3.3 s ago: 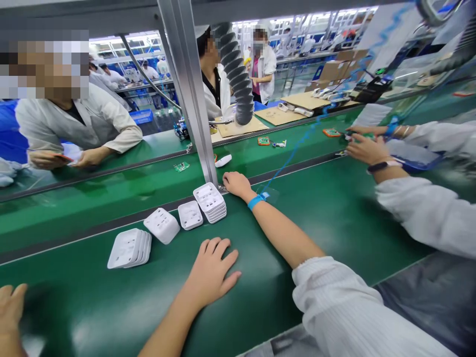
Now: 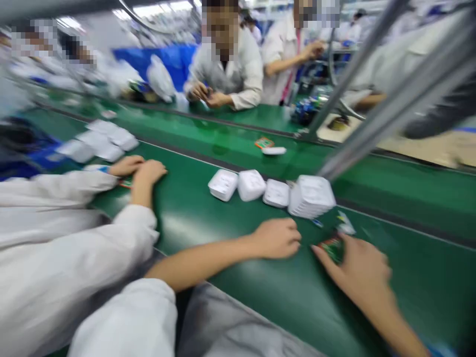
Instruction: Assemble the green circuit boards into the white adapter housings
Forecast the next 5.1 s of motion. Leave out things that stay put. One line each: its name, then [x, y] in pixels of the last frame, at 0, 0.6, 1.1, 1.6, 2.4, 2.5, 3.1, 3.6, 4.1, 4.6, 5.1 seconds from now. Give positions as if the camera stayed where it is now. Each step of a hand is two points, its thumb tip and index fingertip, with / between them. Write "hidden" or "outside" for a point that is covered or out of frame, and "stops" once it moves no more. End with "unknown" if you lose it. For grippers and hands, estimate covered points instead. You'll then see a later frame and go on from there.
green circuit board with orange frame: hidden [302, 266] [303, 265] [307, 267] [310, 273] [314, 277] [313, 279] [330, 293] [355, 302] [362, 282] [352, 274]
white adapter housing: [315, 190] [315, 190] [315, 190] [315, 190] [315, 190] [315, 190] [315, 190] [315, 190] [323, 181] [306, 236] [309, 249]
left hand: [298, 242]/[297, 239] [306, 240]/[302, 233] [307, 240]/[310, 233] [307, 234]/[314, 230] [309, 243]/[316, 239] [308, 245]/[316, 241] [304, 249]/[315, 244] [322, 230]/[325, 214] [323, 202]/[336, 164] [313, 232]/[297, 226] [314, 245]/[307, 235]

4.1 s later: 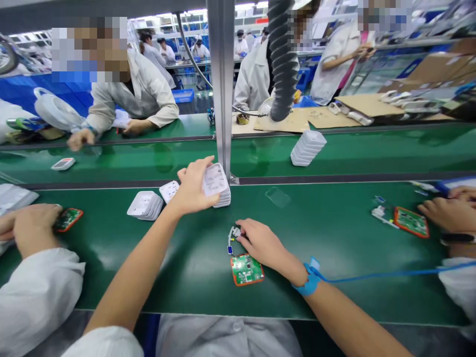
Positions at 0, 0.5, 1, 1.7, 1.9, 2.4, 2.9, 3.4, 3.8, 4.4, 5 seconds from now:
green circuit board with orange frame: [247, 269] [232, 252] [241, 248] [238, 235] [237, 236] [250, 223] [247, 224] [243, 225] [240, 226] [240, 187] [241, 151]
white adapter housing: [214, 179] [221, 227] [224, 235] [227, 228] [225, 230] [225, 227] [227, 229] [230, 230] [227, 229] [227, 234] [255, 156]
left hand: [218, 196]/[216, 164] [221, 224]/[215, 222] [226, 233]/[224, 226] [232, 245]/[231, 220] [233, 251]/[232, 220] [233, 251]/[232, 219] [231, 247]/[232, 217] [231, 244]/[233, 217] [230, 244]/[234, 217] [229, 248]/[235, 222] [225, 239]/[231, 226]
right hand: [240, 237]/[236, 228] [237, 235]/[226, 230] [234, 234]/[232, 237] [228, 239]/[229, 228] [231, 235]/[230, 236] [230, 233]/[231, 241] [232, 234]/[231, 237] [237, 232]/[237, 235] [235, 230]/[238, 228] [233, 240]/[236, 231] [250, 159]/[252, 163]

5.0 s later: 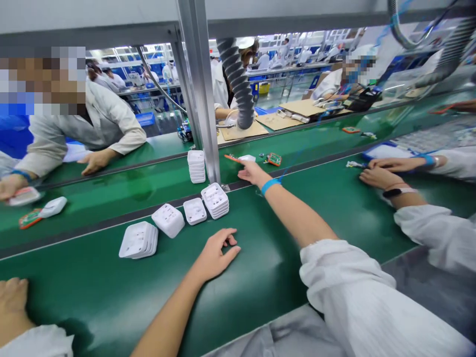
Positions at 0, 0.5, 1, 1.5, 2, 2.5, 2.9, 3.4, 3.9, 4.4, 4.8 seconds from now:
green circuit board with orange frame: [234, 159] [204, 174] stops
green circuit board with orange frame: [274, 159] [265, 159] [260, 200] [240, 278] [240, 271] [238, 266] [237, 268] [238, 273] [239, 268] [255, 274] [268, 265]
white adapter housing: [248, 160] [205, 182] stops
white adapter housing: [213, 195] [213, 195] [213, 195] [213, 195] [213, 195] [213, 195] [213, 195] [213, 195] [213, 195] [215, 194] [227, 234]
left hand: [238, 247]/[239, 233] [235, 243]/[239, 235] [236, 242]/[237, 236] [239, 245]/[241, 242] [243, 247]/[243, 242] [242, 243]/[238, 237] [236, 244]/[238, 231] [237, 249]/[241, 243] [236, 243]/[233, 227] [221, 207]/[213, 177] [230, 227]/[221, 228]
right hand: [234, 166]/[237, 170] [257, 167]/[262, 155] [252, 205]/[262, 193] [244, 243]/[242, 230] [246, 240]/[241, 230] [239, 236]/[238, 239] [242, 236]/[239, 242] [242, 242]/[239, 251] [243, 240]/[241, 244] [251, 242]/[252, 234] [249, 244]/[242, 241]

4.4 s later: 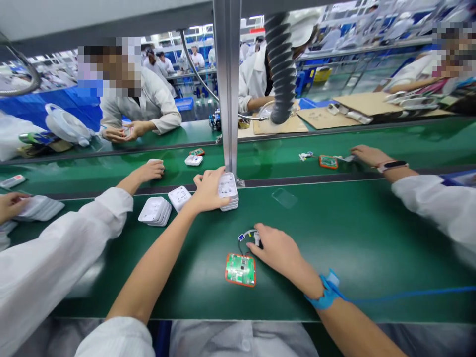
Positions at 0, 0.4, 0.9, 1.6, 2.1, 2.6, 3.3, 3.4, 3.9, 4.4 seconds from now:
green circuit board with orange frame: [241, 269] [247, 261] [235, 242] [250, 243] [259, 244] hidden hidden hidden [266, 225] [252, 224]
white adapter housing: [226, 185] [228, 225] [233, 237] [235, 238] [238, 238] [240, 235] stops
left hand: [229, 199]/[226, 169] [232, 220]/[224, 219] [235, 231]/[234, 230] [236, 230]/[232, 232] [235, 231]/[234, 229] [246, 263]/[238, 221] [244, 256]/[238, 221] stops
right hand: [251, 239]/[255, 232] [246, 241]/[240, 236] [245, 232]/[239, 234] [243, 238]/[239, 237] [243, 232]/[247, 229] [241, 241]/[242, 242] [243, 232]/[243, 239] [243, 232]/[243, 239] [241, 235]/[240, 242] [251, 240]/[250, 241]

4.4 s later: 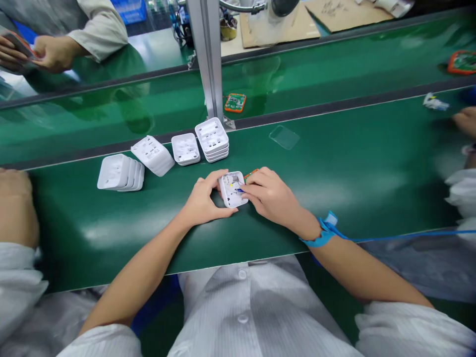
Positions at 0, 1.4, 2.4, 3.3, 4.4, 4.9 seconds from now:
green circuit board with orange frame: [251, 176] [283, 161] [188, 89] stops
green circuit board with orange frame: [463, 62] [463, 62] [463, 62] [463, 62] [276, 71] [260, 117]
white adapter housing: [233, 189] [264, 137] [177, 101] stops
left hand: [236, 209]/[230, 172] [229, 200]/[228, 166] [229, 202]/[235, 189] stops
right hand: [245, 192]/[243, 193] [257, 142]/[266, 132] [240, 117]/[240, 121] [240, 117]/[240, 121] [268, 89]/[283, 77] [256, 81]/[277, 71]

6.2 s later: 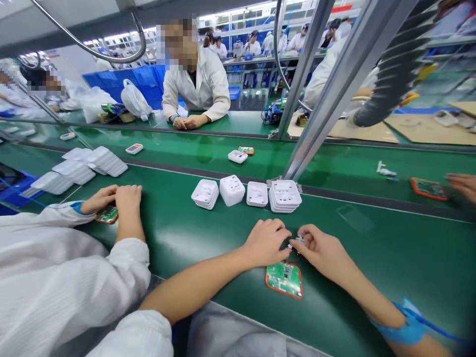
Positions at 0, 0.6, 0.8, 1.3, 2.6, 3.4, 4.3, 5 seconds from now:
green circuit board with orange frame: [284, 279] [290, 270] [288, 265] [290, 267] [302, 272] [299, 277] [273, 265] [269, 263]
left hand: [293, 252]/[291, 242] [296, 248]/[293, 241] [297, 246]/[298, 241] [297, 250]/[298, 245] [299, 253]/[302, 255] [296, 252]/[296, 243] [295, 245]/[298, 242] [292, 239]/[293, 239]
right hand: [295, 241]/[301, 238] [311, 238]/[308, 224] [314, 239]/[313, 229] [323, 255]/[314, 255] [335, 265]/[316, 251] [322, 236]/[308, 222] [315, 236]/[299, 218] [293, 238]/[295, 236]

